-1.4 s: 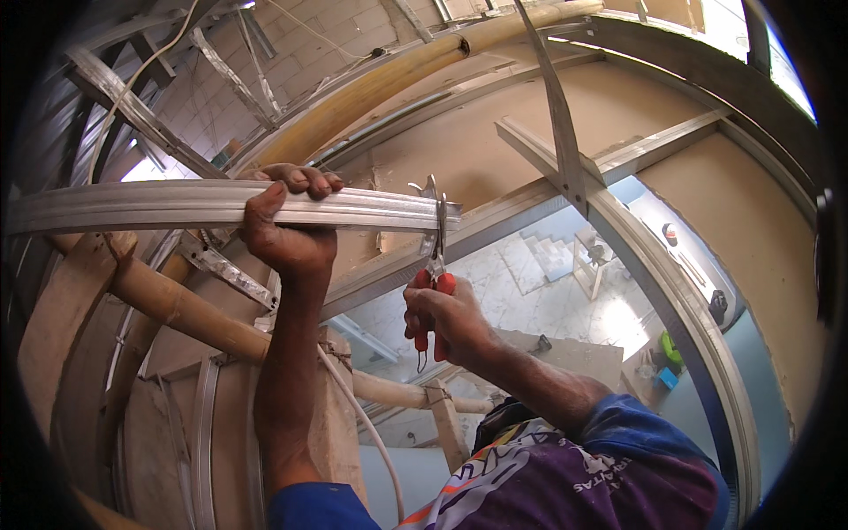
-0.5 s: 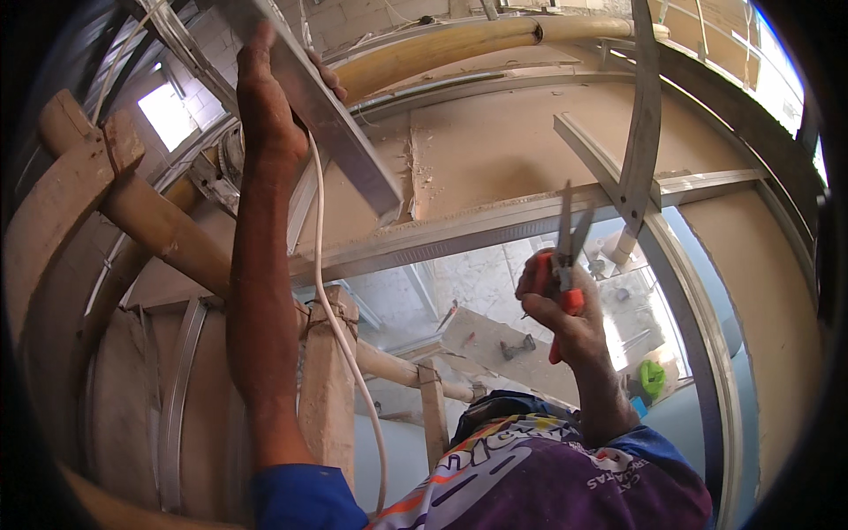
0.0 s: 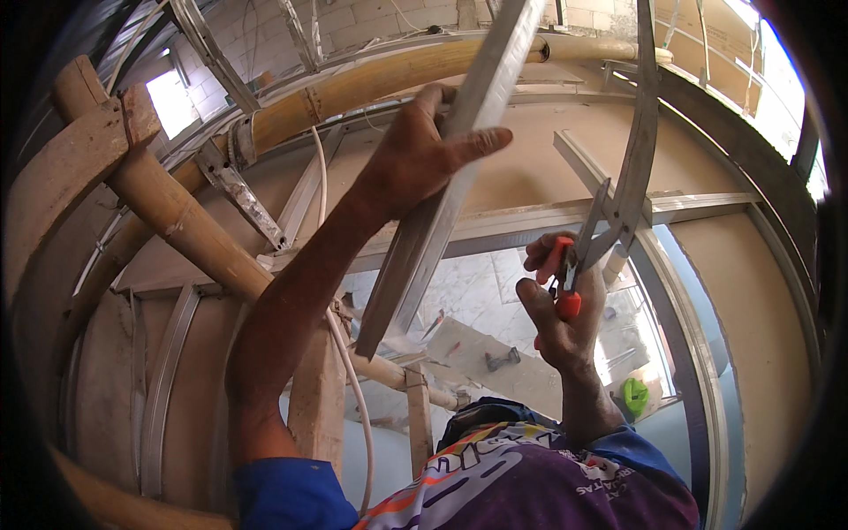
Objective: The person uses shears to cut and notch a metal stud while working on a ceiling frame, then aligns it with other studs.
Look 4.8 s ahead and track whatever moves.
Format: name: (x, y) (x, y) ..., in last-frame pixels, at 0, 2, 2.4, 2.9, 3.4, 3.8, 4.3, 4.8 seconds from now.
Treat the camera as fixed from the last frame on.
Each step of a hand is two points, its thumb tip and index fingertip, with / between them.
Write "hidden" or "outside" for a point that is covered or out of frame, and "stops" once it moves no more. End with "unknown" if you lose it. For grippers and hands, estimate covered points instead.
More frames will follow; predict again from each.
silver metal stud: (461, 146) (429, 180) (421, 161) (414, 165) (418, 173) (409, 176) stops
red-handled metal shears: (570, 269) (477, 140) (470, 133) (456, 126) (475, 201) (467, 233) stops
left hand: (509, 142)/(468, 108) (435, 162)/(418, 169) (429, 145)/(424, 159) (424, 139)/(416, 155) (435, 150)/(410, 164) (422, 161)/(397, 158) stops
right hand: (520, 287)/(545, 244) (451, 149)/(464, 142) (446, 138)/(455, 133) (444, 142)/(449, 136) (480, 235)/(487, 195) (492, 256)/(486, 219) (493, 257)/(486, 215) (491, 251)/(490, 216)

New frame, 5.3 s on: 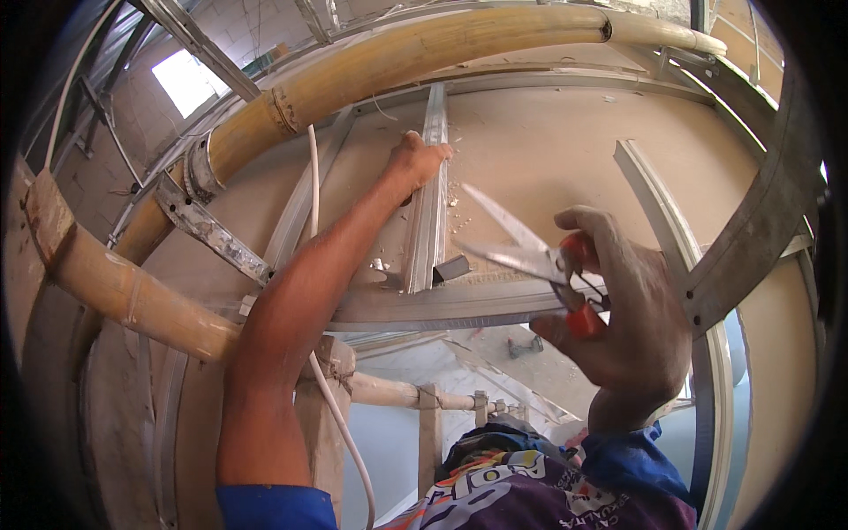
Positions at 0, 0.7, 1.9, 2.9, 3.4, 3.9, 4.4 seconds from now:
silver metal stud: (431, 179) (432, 183) (469, 247) (336, 149) (339, 126) (331, 141) (343, 145)
red-handled metal shears: (556, 268) (580, 244) (620, 391) (514, 405) (464, 369) (426, 361) (443, 360)
left hand: (450, 152)/(418, 148) (453, 154)/(420, 149) (496, 242)/(469, 215) (366, 95)/(318, 71) (348, 81)/(306, 75) (346, 95)/(311, 98) (365, 96)/(325, 99)
right hand: (544, 332)/(565, 227) (560, 302)/(579, 210) (540, 443)/(590, 353) (498, 427)/(516, 389) (458, 394)/(466, 355) (422, 400)/(424, 349) (439, 392)/(437, 350)

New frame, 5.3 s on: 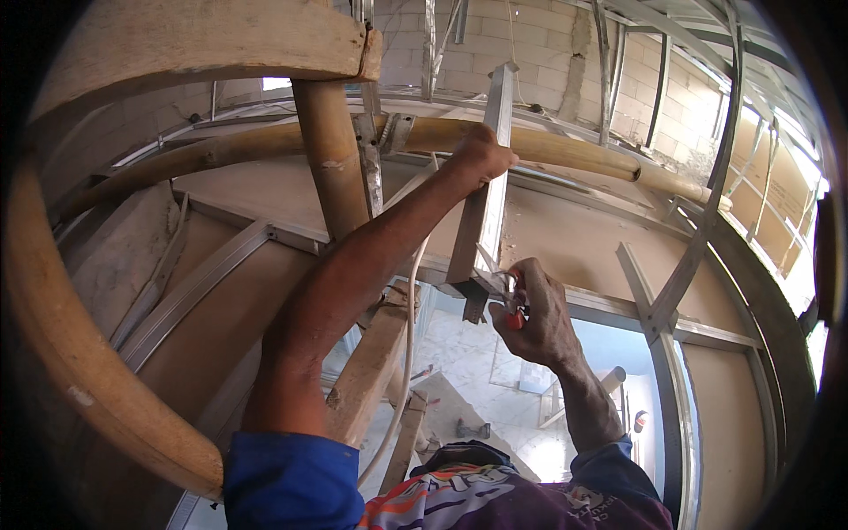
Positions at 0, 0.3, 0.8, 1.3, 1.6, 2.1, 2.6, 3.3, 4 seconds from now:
silver metal stud: (490, 172) (482, 150) (468, 134) (470, 127) (486, 128) (473, 120) (486, 149) (489, 162) (492, 159)
red-handled metal shears: (510, 291) (547, 323) (538, 365) (550, 279) (562, 261) (534, 336) (521, 325) (507, 314) (504, 315)
left hand: (519, 162)/(488, 148) (504, 143)/(483, 129) (467, 89)/(475, 103) (475, 83)/(462, 89) (491, 74)/(454, 87) (491, 83)/(455, 63) (513, 122)/(487, 74) (512, 132)/(471, 64) (510, 127)/(470, 69)
right hand: (500, 308)/(513, 283) (522, 342)/(536, 315) (506, 375)/(526, 355) (523, 278)/(541, 272) (534, 258)/(547, 256) (508, 362)/(506, 347) (498, 356)/(496, 346) (488, 347)/(482, 334) (487, 349)/(480, 346)

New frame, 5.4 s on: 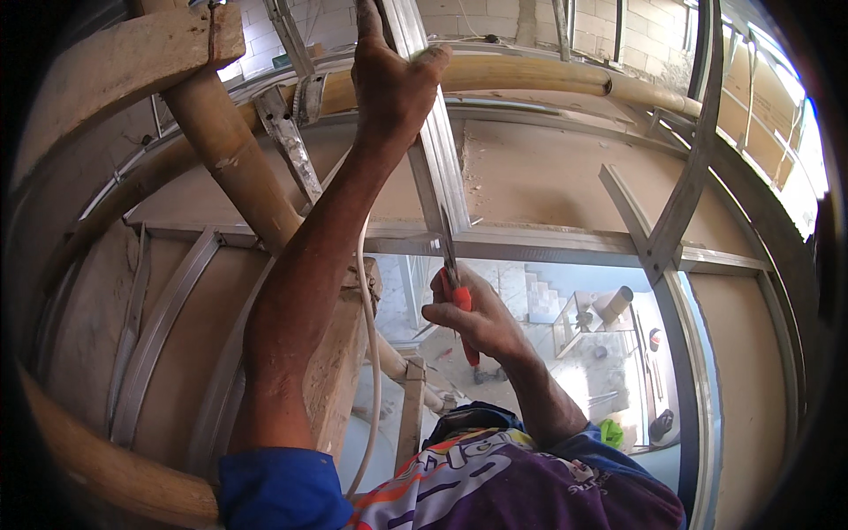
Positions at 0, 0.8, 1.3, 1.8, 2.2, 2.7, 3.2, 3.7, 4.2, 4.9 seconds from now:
silver metal stud: (424, 99) (393, 74) (354, 67) (365, 61) (373, 74) (400, 79) (407, 73) (405, 76) (405, 73) (395, 72)
red-handled metal shears: (456, 285) (490, 306) (461, 363) (438, 314) (431, 322) (501, 293) (505, 268) (523, 255) (519, 245) (523, 233)
left hand: (434, 44)/outside (424, 39)/outside (332, 28)/(403, 18) (335, 24)/(424, 14) (343, 27)/(429, 26) (401, 26)/(428, 2) (413, 27)/(405, 8) (412, 40)/(404, 29) (417, 35)/(417, 35) (403, 41)/(402, 45)
right hand: (428, 315)/(444, 300) (470, 333)/(491, 301) (451, 416)/(445, 395) (420, 359)/(414, 349) (414, 366)/(412, 357) (489, 316)/(518, 282) (509, 287)/(528, 261) (532, 269)/(535, 245) (524, 263)/(527, 232) (524, 243)/(534, 220)

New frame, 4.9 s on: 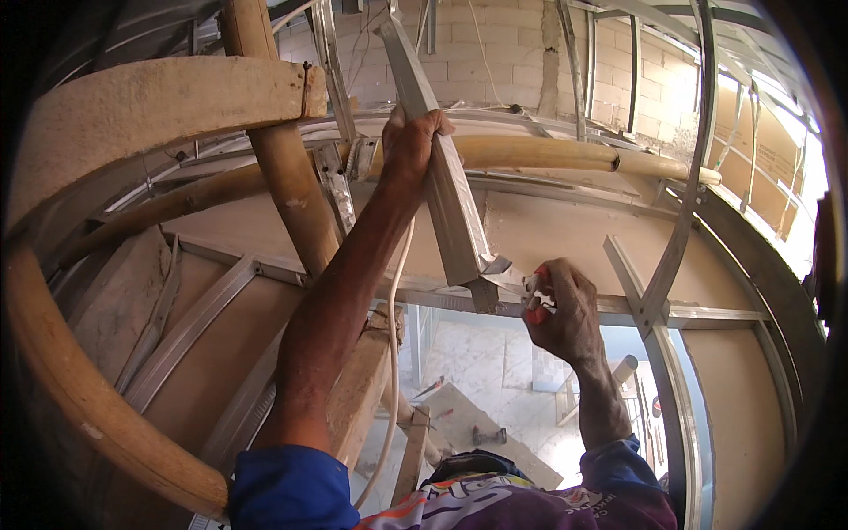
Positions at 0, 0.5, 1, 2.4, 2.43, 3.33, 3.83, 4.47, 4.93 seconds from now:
silver metal stud: (436, 148) (431, 152) (434, 154) (452, 129) (458, 129) (457, 87) (474, 104) (482, 113) (484, 115)
red-handled metal shears: (530, 291) (529, 284) (519, 288) (544, 217) (543, 214) (498, 266) (570, 232) (575, 230) (554, 229)
left hand: (445, 122)/(443, 125) (437, 119)/(434, 120) (443, 125)/(443, 131) (433, 91)/(421, 94) (433, 93)/(423, 95) (461, 122)/(459, 92) (484, 137)/(465, 105) (472, 139)/(469, 109) (482, 142)/(475, 104)
right hand: (531, 300)/(540, 280) (534, 306)/(534, 282) (529, 307)/(525, 288) (530, 238)/(549, 224) (528, 235)/(548, 223) (464, 283)/(464, 265) (547, 254)/(539, 226) (536, 235)/(535, 225) (520, 251)/(516, 234)

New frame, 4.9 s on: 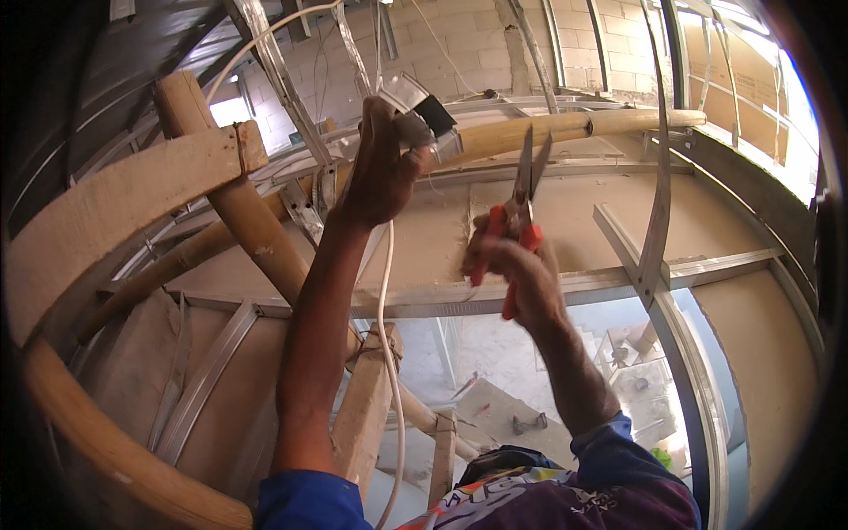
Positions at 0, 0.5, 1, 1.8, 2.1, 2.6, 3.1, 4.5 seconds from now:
silver metal stud: (420, 119) (361, 139) (335, 139) (336, 145) (337, 146) (361, 152) (344, 139) (415, 153)
red-handled metal shears: (518, 219) (426, 208) (407, 207) (407, 199) (405, 199) (422, 190) (477, 212) (524, 446)
left hand: (425, 148)/(408, 112) (391, 156)/(374, 132) (368, 150)/(363, 140) (365, 157)/(355, 158) (363, 159)/(351, 172) (397, 163)/(377, 133) (379, 155)/(374, 123) (415, 178)/(397, 127)
right hand: (484, 251)/(480, 233) (414, 258)/(396, 224) (401, 262)/(385, 223) (397, 256)/(386, 225) (395, 262)/(384, 237) (404, 238)/(405, 222) (474, 227)/(487, 216) (518, 466)/(505, 459)

